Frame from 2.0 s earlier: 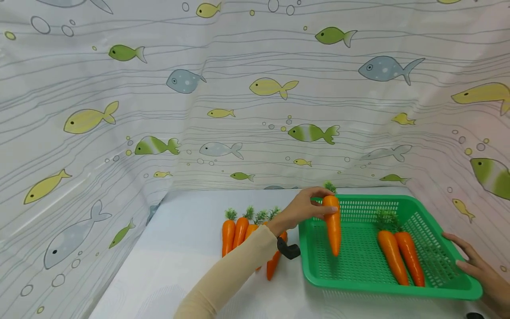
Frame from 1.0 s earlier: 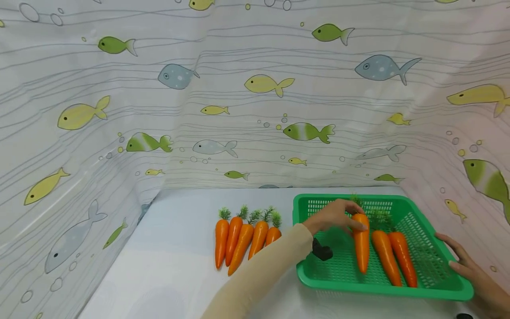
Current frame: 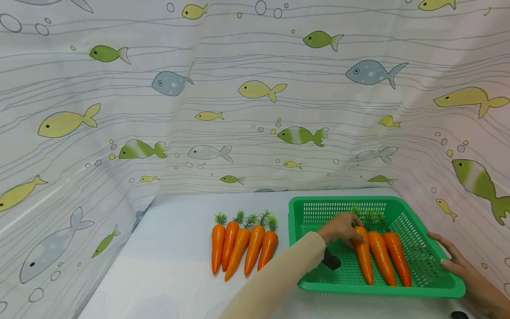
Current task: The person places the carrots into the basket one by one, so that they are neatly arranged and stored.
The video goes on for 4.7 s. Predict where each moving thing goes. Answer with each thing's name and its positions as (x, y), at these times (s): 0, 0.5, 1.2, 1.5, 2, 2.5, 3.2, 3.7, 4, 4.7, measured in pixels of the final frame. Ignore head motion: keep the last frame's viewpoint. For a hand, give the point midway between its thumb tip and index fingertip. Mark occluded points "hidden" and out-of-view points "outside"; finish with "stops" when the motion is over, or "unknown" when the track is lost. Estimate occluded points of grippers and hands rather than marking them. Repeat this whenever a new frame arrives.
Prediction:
orange toy carrot with green leaves: (218, 246) (218, 246) (218, 246) (218, 246) (218, 246) (218, 246) (211, 253) (208, 251) (206, 247) (210, 243)
left hand: (362, 237) (354, 227) (294, 208) (266, 215) (231, 224) (218, 228) (219, 233) (214, 229) (211, 226) (218, 217)

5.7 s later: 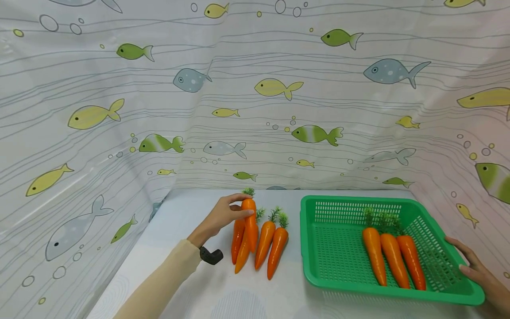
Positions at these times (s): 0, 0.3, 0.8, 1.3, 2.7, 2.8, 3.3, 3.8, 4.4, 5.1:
orange toy carrot with green leaves: (251, 224) (258, 223) (270, 222) (284, 223) (334, 229) (338, 229) (349, 234) (365, 239) (371, 251) (359, 256)
left hand: (248, 206) (255, 205) (268, 203) (283, 205) (336, 210) (338, 211) (351, 216) (366, 221) (369, 232) (361, 241)

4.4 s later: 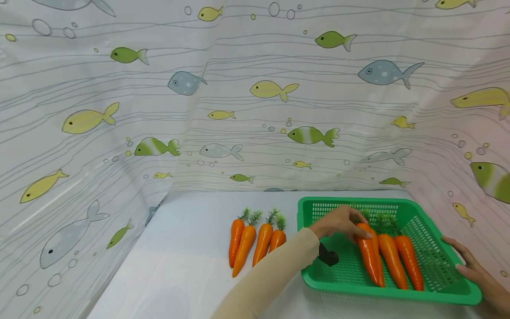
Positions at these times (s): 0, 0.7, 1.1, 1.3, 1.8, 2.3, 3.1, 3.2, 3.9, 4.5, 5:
orange toy carrot with green leaves: (368, 252) (356, 257) stops
left hand: (366, 233) (359, 242) (352, 235) (338, 223) (293, 211) (261, 217) (235, 223) (234, 224) (240, 228) (235, 227) (229, 219)

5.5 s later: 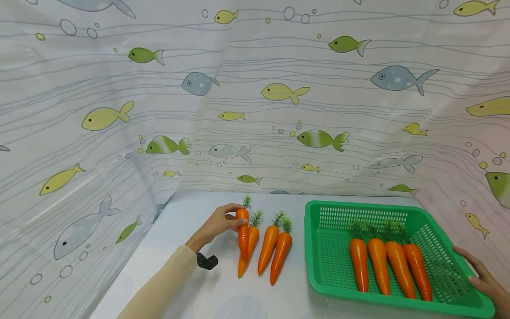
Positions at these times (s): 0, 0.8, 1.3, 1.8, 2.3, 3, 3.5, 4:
orange toy carrot with green leaves: (243, 232) (254, 229) (268, 229) (289, 227) (312, 231) (338, 234) (348, 245) (353, 252)
left hand: (241, 216) (252, 213) (266, 211) (287, 208) (311, 213) (338, 216) (349, 228) (354, 236)

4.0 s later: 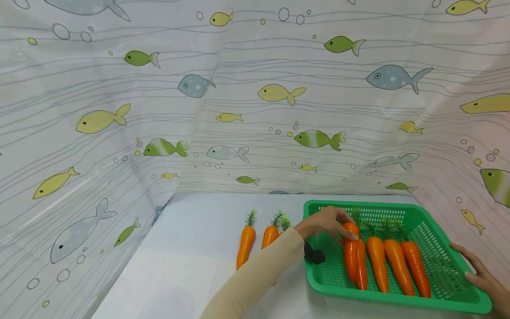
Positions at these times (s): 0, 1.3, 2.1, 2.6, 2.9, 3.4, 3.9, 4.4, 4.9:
orange toy carrot with green leaves: (351, 251) (343, 261) stops
left hand: (352, 235) (342, 247) (343, 234) (324, 218) (303, 215) (271, 215) (248, 220) (246, 232) (248, 234)

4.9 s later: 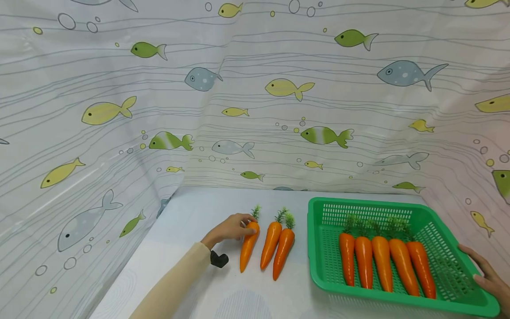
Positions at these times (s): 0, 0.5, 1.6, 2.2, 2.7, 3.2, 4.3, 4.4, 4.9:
orange toy carrot with green leaves: (249, 245) (248, 247) (255, 235) (270, 229) (288, 224) (313, 223) (370, 237) (376, 241) (404, 249)
left hand: (252, 230) (251, 231) (258, 217) (269, 209) (287, 204) (310, 202) (369, 217) (374, 220) (400, 231)

